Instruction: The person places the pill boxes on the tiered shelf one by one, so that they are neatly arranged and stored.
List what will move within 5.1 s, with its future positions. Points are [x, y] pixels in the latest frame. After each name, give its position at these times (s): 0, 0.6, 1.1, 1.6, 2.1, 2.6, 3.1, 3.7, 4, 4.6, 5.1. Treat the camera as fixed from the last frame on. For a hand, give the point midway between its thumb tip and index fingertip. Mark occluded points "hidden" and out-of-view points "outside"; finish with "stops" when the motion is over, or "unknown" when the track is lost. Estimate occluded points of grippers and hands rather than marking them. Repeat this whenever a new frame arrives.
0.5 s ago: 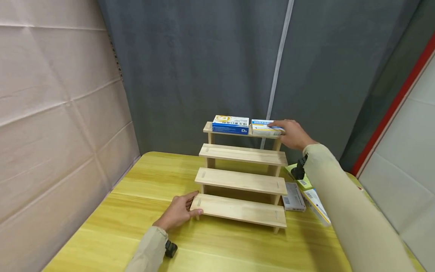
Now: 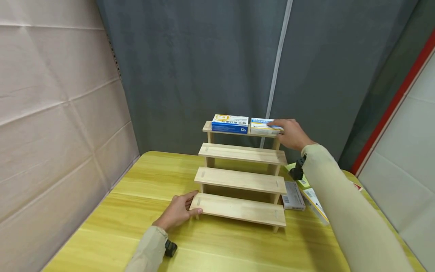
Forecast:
right hand: [274, 129] [288, 129] [301, 144] [311, 162] [317, 185] [321, 198] [321, 207] [321, 212] [320, 212] [321, 210] [323, 210]

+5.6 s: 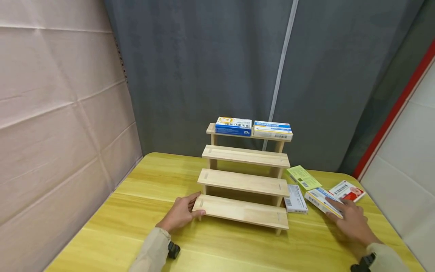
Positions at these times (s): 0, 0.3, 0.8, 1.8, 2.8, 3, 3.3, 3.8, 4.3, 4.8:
white pill box with blue and yellow stripes: [326, 203] [326, 203] [326, 201] [324, 197] [318, 197] [317, 198] [315, 196] [312, 195] [309, 193] [305, 192]
right hand: [329, 206] [331, 204] [331, 203] [326, 201] [323, 201] [321, 202] [319, 201] [315, 199] [312, 199] [308, 197]

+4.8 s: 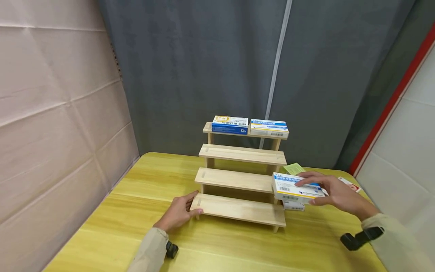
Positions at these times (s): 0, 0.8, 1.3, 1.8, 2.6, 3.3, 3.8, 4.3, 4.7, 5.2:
white pill box with blue and yellow stripes: [300, 189] [297, 184] [292, 181] [288, 179] [281, 176] [272, 169] [265, 163] [255, 160] [249, 156] [237, 153]
right hand: [304, 195] [300, 191] [296, 188] [291, 185] [284, 181] [276, 175] [268, 169] [259, 166] [252, 162] [240, 159]

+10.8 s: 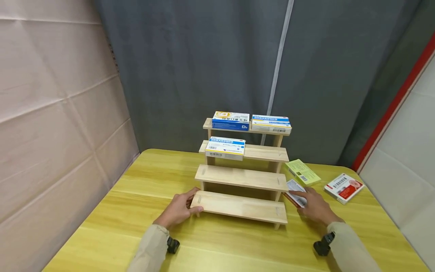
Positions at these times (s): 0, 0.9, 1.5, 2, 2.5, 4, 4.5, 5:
white pill box with dark red side: [296, 193] [299, 190] [302, 190] [305, 187] [306, 181] [301, 170] [291, 159] [279, 154]
right hand: [295, 204] [299, 197] [304, 196] [308, 193] [310, 184] [306, 176] [295, 164] [284, 160]

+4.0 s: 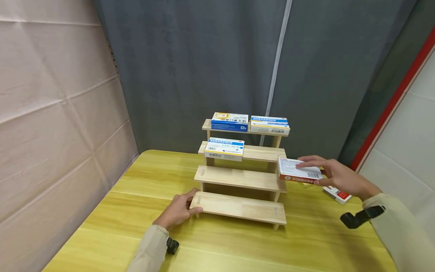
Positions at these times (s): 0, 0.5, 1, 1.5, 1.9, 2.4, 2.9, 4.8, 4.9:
white pill box with dark red side: [300, 171] [289, 159] [277, 155] [270, 153] stops
right hand: [305, 176] [293, 164] [283, 160] [275, 158] [274, 159] [274, 158] [307, 159] [338, 198] unknown

